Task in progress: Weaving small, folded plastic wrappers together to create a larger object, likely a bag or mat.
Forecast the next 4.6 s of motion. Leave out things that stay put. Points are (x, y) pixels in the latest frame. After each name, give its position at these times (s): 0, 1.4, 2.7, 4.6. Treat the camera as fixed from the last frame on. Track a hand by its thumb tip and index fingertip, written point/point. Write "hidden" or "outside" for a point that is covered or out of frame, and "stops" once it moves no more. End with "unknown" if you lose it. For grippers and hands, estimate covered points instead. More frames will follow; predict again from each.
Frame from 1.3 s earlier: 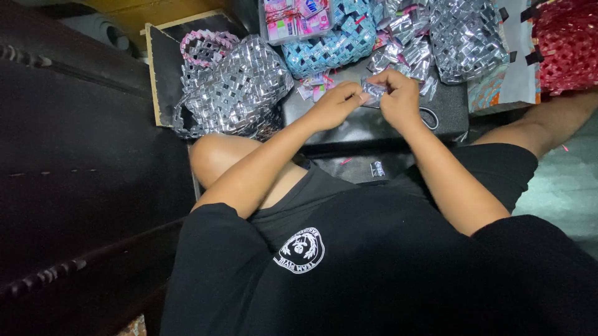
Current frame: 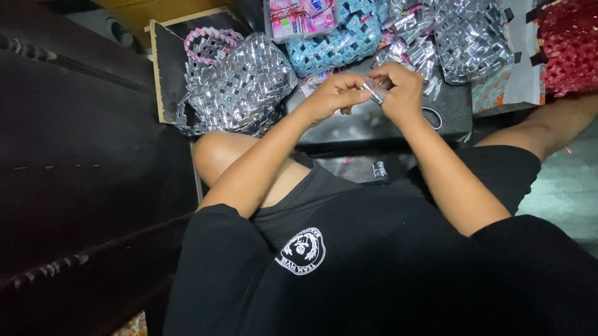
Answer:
silver foil wrapper with pink inside: (376, 90) (365, 83) (379, 82) (370, 86)
left hand: (368, 94)/(372, 95) (357, 79)/(353, 86) (348, 74)/(349, 61) (333, 80)/(321, 74)
right hand: (368, 79)/(370, 76) (357, 100)/(366, 70) (389, 81)/(392, 79) unknown

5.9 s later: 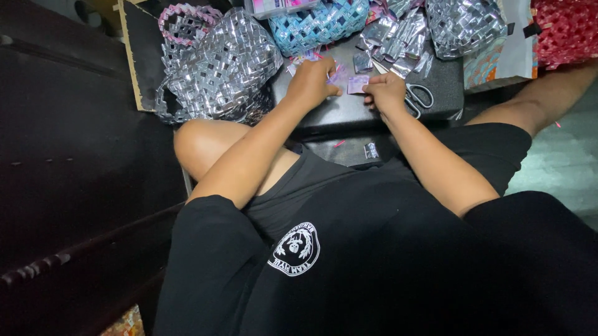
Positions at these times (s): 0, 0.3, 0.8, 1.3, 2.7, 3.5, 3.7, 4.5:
pink and silver wrapper sleeve: (336, 76) (343, 74) (339, 73) (347, 70) (351, 86) (354, 76) stops
left hand: (339, 94)/(328, 79) (342, 82)/(332, 87) (344, 83)/(330, 88) (343, 70)/(333, 82) (344, 97)/(342, 82) (344, 71)/(346, 77) (346, 74)/(349, 70) (350, 74)/(351, 68)
right hand: (363, 87)/(369, 82) (374, 82)/(371, 86) (340, 77)/(339, 73) (352, 63)/(351, 65) (358, 87)/(354, 85) (364, 83)/(364, 76) (357, 90)/(355, 82) (361, 85)/(358, 77)

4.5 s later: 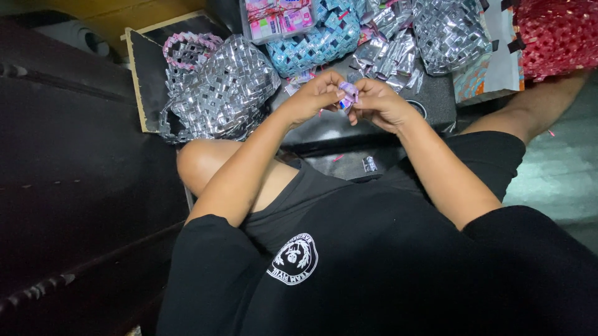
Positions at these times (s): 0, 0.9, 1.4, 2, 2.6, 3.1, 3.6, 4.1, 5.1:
pink and silver wrapper sleeve: (348, 94) (348, 96) (351, 96) (343, 94) (335, 86) (329, 88) (332, 91) (340, 101) (340, 101)
left hand: (344, 93)/(345, 87) (347, 101)/(343, 92) (345, 100)/(348, 85) (344, 104)/(342, 86) (331, 89)/(331, 84) (319, 89)/(318, 85) (321, 95)/(325, 94) (333, 105)/(335, 98) (328, 95)/(332, 95)
right hand: (355, 103)/(352, 95) (346, 95)/(350, 92) (353, 88)/(359, 90) (345, 86)/(353, 91) (342, 90)/(347, 94) (338, 93)/(344, 100) (337, 100)/(344, 105) (343, 105)/(350, 107) (342, 95)/(345, 87)

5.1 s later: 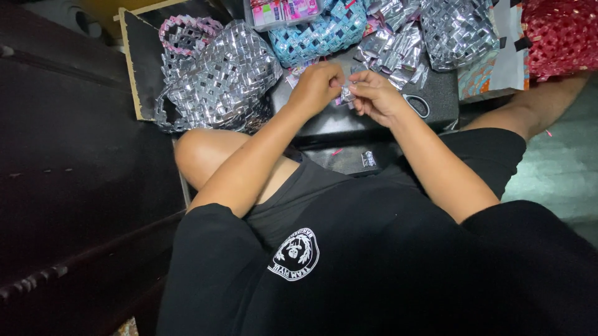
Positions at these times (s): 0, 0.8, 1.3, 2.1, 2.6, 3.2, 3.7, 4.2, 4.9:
pink and silver wrapper sleeve: (347, 93) (354, 96) (344, 89) (347, 87) (355, 86) (355, 79) (354, 82) (357, 70) (350, 63)
left hand: (334, 87)/(339, 87) (347, 88)/(339, 85) (339, 81)/(333, 87) (336, 91)/(331, 96) (343, 87)/(339, 94) (342, 80)/(343, 84) (345, 78)/(343, 84) (353, 75)/(347, 65) (336, 58)/(342, 35)
right hand: (348, 87)/(352, 78) (356, 86)/(360, 77) (350, 87)/(350, 76) (353, 95)/(350, 83) (360, 91)/(359, 77) (360, 88)/(364, 71) (358, 92)/(364, 65) (368, 71)/(368, 41) (362, 76)/(369, 29)

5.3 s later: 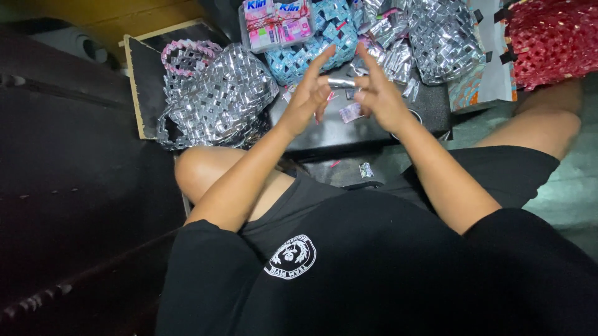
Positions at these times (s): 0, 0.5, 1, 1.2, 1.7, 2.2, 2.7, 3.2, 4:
pink and silver wrapper sleeve: (341, 83) (343, 83) (347, 78) (336, 82) (345, 81) (345, 94) (343, 91) (340, 96) (334, 96)
left hand: (324, 87)/(332, 49) (324, 91)/(334, 45) (343, 85)/(338, 46) (342, 85)/(330, 45) (326, 92)/(337, 74) (332, 95)/(345, 82) (330, 94)/(343, 81) (330, 98)/(340, 86) (329, 92)/(333, 80)
right hand: (353, 92)/(360, 45) (366, 91)/(362, 39) (364, 74)/(367, 34) (349, 107)/(347, 56) (351, 88)/(354, 62) (344, 99)/(348, 70) (342, 107)/(349, 70) (341, 111)/(346, 74) (337, 111)/(340, 80)

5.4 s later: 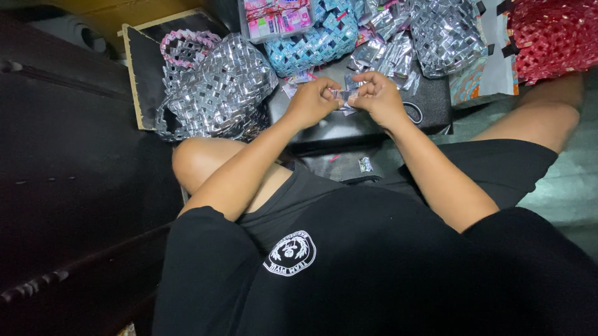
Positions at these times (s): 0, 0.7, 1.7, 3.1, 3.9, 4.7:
pink and silver wrapper sleeve: (343, 95) (345, 90) hidden (344, 91) (338, 85) (361, 56)
left hand: (338, 104)/(338, 89) (337, 102)/(335, 86) (325, 133)/(324, 126) (325, 136)/(322, 130) (330, 87)/(330, 82) (335, 98)/(330, 95)
right hand: (351, 102)/(354, 78) (353, 97)/(357, 78) (343, 110)/(342, 93) (353, 92)/(353, 89) (342, 92)/(342, 82) (368, 52)/(372, 34)

